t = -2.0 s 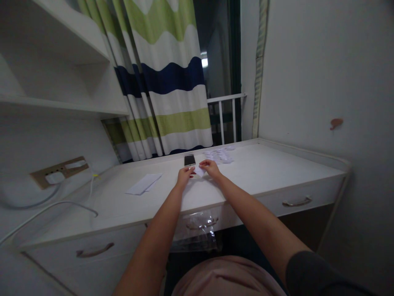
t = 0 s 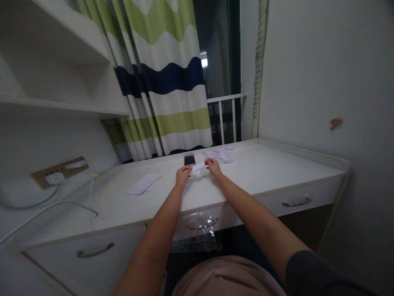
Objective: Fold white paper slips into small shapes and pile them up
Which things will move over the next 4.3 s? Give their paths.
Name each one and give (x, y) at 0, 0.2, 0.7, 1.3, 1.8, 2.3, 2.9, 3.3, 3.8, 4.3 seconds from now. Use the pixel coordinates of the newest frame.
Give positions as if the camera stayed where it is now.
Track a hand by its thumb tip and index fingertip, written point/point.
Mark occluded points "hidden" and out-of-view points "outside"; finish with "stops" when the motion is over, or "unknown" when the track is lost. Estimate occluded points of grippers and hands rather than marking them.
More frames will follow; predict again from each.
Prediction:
left hand: (193, 167)/(193, 168) (191, 167)/(191, 168) (190, 167)/(190, 168) (189, 167)/(189, 167) (197, 168)/(195, 168) (198, 169)/(196, 169) (197, 169)/(195, 168) (198, 170)/(194, 167) stops
right hand: (205, 158)/(204, 163) (203, 160)/(203, 164) (203, 159)/(202, 164) (201, 162)/(201, 168) (199, 165)/(199, 170) (196, 167)/(199, 167) (197, 167)/(199, 166) (198, 169)/(199, 164) stops

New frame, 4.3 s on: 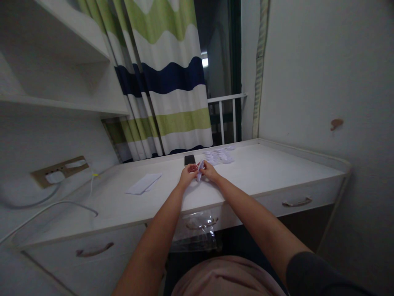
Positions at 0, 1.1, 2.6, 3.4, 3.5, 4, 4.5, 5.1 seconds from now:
folded white paper slip: (200, 170) (196, 170) (199, 171) (194, 166) stops

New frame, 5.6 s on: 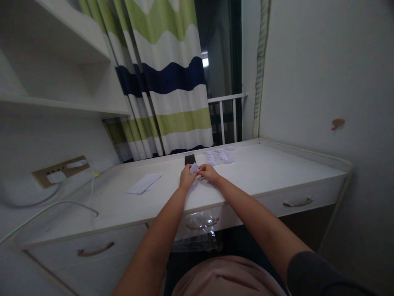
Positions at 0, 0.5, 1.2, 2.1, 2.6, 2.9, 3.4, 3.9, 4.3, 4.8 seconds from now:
right hand: (196, 173)/(200, 175) (196, 173)/(198, 174) (200, 165)/(201, 165) (198, 168)/(200, 168) (198, 169)/(199, 168) (199, 168)/(200, 168) (200, 169)/(200, 169) (200, 169)/(200, 169) (198, 170)/(197, 169) (199, 172)/(198, 166)

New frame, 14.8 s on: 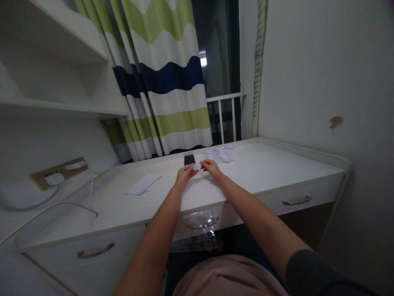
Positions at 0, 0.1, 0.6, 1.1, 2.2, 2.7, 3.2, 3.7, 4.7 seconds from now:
left hand: (194, 166)/(195, 166) (195, 167)/(195, 167) (199, 170)/(198, 169) (198, 171)/(196, 166) (194, 171)/(194, 167) (195, 168)/(194, 166) (198, 173)/(194, 166) (201, 173)/(199, 169) (202, 174)/(196, 169)
right hand: (199, 161)/(200, 166) (199, 161)/(199, 165) (197, 163)/(197, 164) (196, 169)/(196, 165) (198, 169)/(195, 167) (198, 170)/(195, 168) (196, 170)/(195, 170) (196, 167)/(196, 169) (196, 167)/(198, 171)

